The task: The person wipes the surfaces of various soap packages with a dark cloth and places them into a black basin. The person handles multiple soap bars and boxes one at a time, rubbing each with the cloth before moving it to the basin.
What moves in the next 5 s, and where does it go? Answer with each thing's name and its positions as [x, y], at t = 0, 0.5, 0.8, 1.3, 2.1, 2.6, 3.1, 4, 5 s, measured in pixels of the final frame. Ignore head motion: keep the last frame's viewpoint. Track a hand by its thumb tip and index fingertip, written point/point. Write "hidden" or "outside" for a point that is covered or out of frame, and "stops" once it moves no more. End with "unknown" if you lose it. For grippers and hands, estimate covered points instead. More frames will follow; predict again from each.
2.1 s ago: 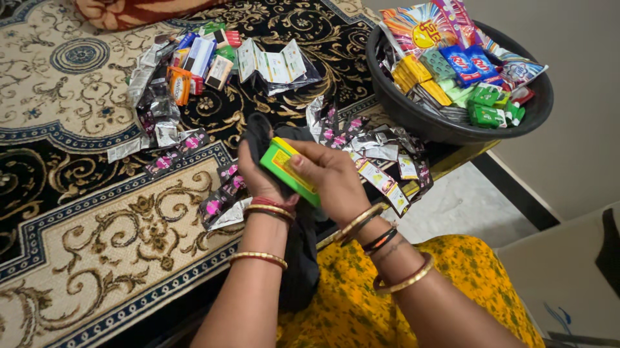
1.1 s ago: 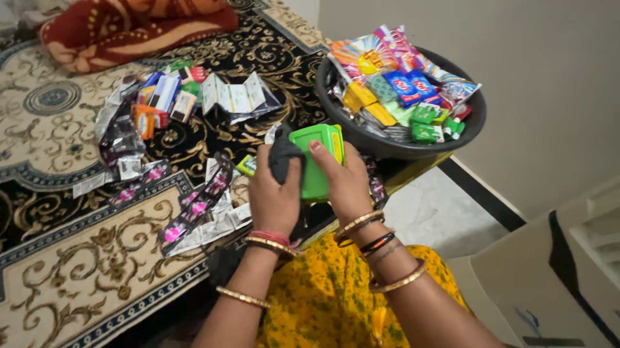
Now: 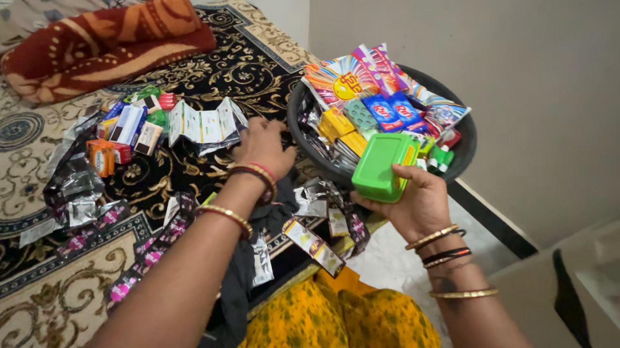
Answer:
green soap tub with yellow lid: [386, 166] [325, 105] [302, 104] [309, 104] stops
dark cloth: [260, 227] [260, 227] [260, 227] [260, 227] [260, 227] [260, 227] [260, 227] [240, 234] [271, 194]
orange Santoor soap pack: [101, 158] [101, 158] [101, 158] [101, 158] [101, 158] [101, 158] [101, 158] [101, 158] [160, 169]
left hand: [293, 152]/[282, 129] [292, 113]/[290, 109] [294, 120]/[288, 104] [308, 128]/[300, 88] [311, 127]/[308, 88] [312, 122]/[292, 69] [303, 127]/[289, 85] [160, 159]/[133, 134] [173, 165]/[151, 153]
right hand: [398, 164]/[379, 152] [316, 109]/[332, 98] [296, 119]/[310, 114] [306, 152]/[326, 121] [301, 150]/[334, 124] [302, 151]/[335, 122] [300, 152]/[333, 123] [233, 193]/[238, 150] [214, 210]/[234, 178]

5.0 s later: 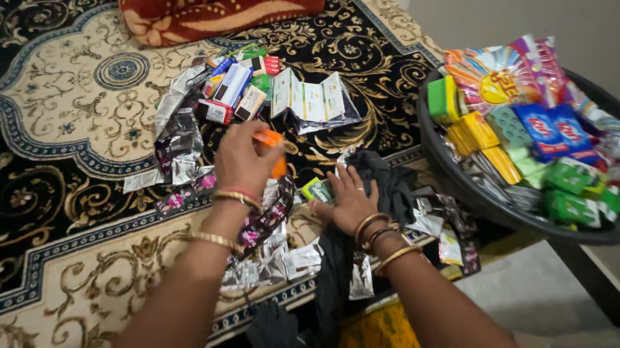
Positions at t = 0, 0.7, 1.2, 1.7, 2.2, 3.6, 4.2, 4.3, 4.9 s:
dark cloth: [373, 198] [357, 212] [388, 226] [360, 202] [311, 220] [300, 208] [372, 199] [374, 207] [385, 216]
orange Santoor soap pack: [272, 152] [391, 248] [379, 238] [363, 225] [331, 278] [337, 272] hidden hidden hidden
left hand: [284, 148]/[264, 131] [342, 271]/[332, 258] [365, 268]/[359, 240] [358, 242]/[335, 199] [283, 202]/[301, 207] [269, 199]/[288, 192] [383, 254]/[377, 229] [395, 266]/[387, 234] [400, 278]/[394, 236]
right hand: [309, 203]/[331, 169] [408, 223]/[381, 229] [377, 251]/[350, 241] [389, 210]/[350, 213] [354, 235]/[334, 224] [324, 271]/[364, 217] [365, 235]/[385, 227] [371, 235]/[388, 227] [436, 209]/[390, 208]

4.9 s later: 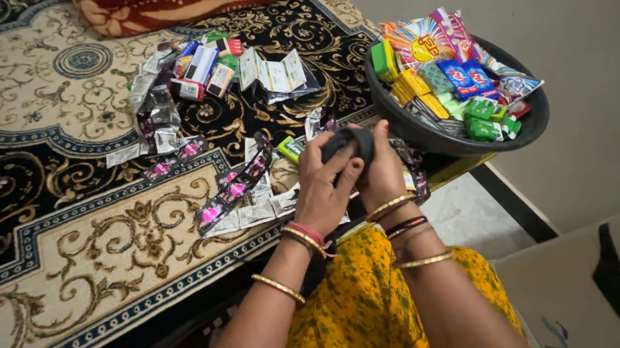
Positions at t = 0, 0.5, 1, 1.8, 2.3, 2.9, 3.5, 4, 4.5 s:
dark cloth: [349, 148] [347, 143] [346, 142] [336, 133] [322, 137] [321, 156] [328, 132] [332, 157] [337, 148]
orange Santoor soap pack: hidden hidden [366, 138] [354, 150] [339, 157] [346, 155] [348, 160] [359, 141] [361, 147]
left hand: [360, 163]/[355, 144] [354, 162]/[352, 138] [349, 156]/[348, 140] [344, 154]/[332, 125] [319, 137]/[324, 136] [324, 141]/[321, 145] [334, 147]/[322, 125] [343, 151]/[333, 164] [359, 158]/[337, 142]
right hand: [383, 124]/[351, 131] [376, 118]/[351, 123] [385, 110]/[367, 115] [368, 121]/[342, 128] [328, 152]/[335, 133] [354, 141]/[346, 142] [354, 130]/[332, 133] [366, 122]/[353, 126] [371, 135]/[360, 130]

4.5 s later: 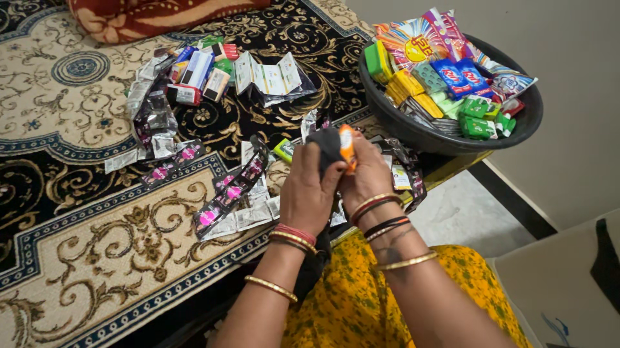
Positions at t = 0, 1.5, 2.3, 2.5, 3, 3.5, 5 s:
dark cloth: [325, 150] [347, 141] [347, 141] [347, 141] [347, 141] [347, 141] [317, 145]
orange Santoor soap pack: [347, 148] [542, 95] [502, 82] [498, 89] [506, 100] stops
peach and yellow soap box: [216, 84] [216, 84] [216, 84] [216, 84] [216, 84] [216, 84] [330, 148]
left hand: [344, 159]/[324, 144] [463, 121]/[462, 96] [467, 134]/[468, 102] [468, 135]/[467, 103] [468, 129]/[463, 100] [353, 109]/[348, 90] [312, 132]/[311, 131]
right hand: [359, 135]/[349, 131] [497, 125]/[546, 89] [498, 88]/[495, 83] [495, 92]/[489, 89] [484, 117]/[506, 93] [401, 127]/[425, 94] [336, 128]/[327, 130]

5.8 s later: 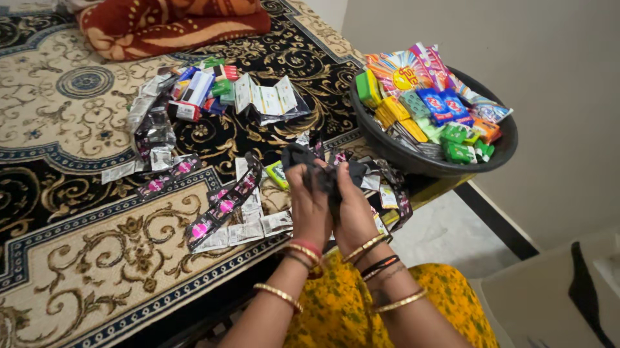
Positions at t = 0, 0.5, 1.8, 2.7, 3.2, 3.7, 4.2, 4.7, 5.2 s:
dark cloth: [320, 174] [302, 164] [278, 155] [288, 161] [286, 164] [278, 149] [280, 151] [305, 158] [306, 172]
peach and yellow soap box: hidden hidden [299, 161] hidden hidden hidden [285, 155] [311, 164] [332, 171]
left hand: [317, 171]/[311, 173] [309, 163]/[302, 162] [274, 161]/[285, 164] [296, 160]/[326, 153] [291, 155]/[325, 155] [275, 150]/[311, 147] [277, 151]/[306, 152] [318, 162]/[307, 156] [304, 163]/[289, 148]
right hand: [345, 165]/[313, 167] [314, 151]/[301, 154] [297, 165]/[294, 151] [298, 142]/[298, 136] [286, 151]/[286, 138] [288, 152]/[290, 139] [286, 159]/[292, 149] [326, 137]/[317, 149] [343, 144]/[335, 152]

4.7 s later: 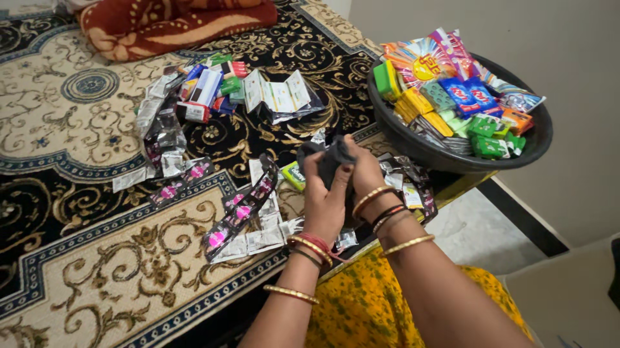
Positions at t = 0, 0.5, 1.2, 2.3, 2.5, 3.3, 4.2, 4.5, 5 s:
dark cloth: [329, 159] [330, 173] [318, 177] stops
peach and yellow soap box: [341, 167] [361, 173] [490, 147] [508, 132] [507, 134] [517, 137] hidden hidden hidden
blue and white box: [206, 87] [206, 87] [206, 87] [206, 87] [206, 87] [206, 87] [237, 103] [264, 140] [263, 141]
peach and yellow soap box: hidden hidden hidden hidden hidden hidden [222, 95] [255, 127] [252, 129]
left hand: [347, 165]/[334, 157] [331, 166]/[315, 150] [403, 151]/[404, 131] [478, 150]/[471, 123] [475, 152]/[468, 123] [262, 127]/[249, 107] [236, 124]/[231, 95] [260, 162]/[262, 130] [246, 80]/[228, 61]
right hand: [351, 136]/[341, 148] [370, 143]/[362, 152] [487, 152]/[486, 141] [501, 140]/[504, 141] [498, 140]/[502, 142] [299, 163]/[304, 137] [284, 140]/[294, 102] [281, 143]/[299, 100] [283, 144]/[286, 105]

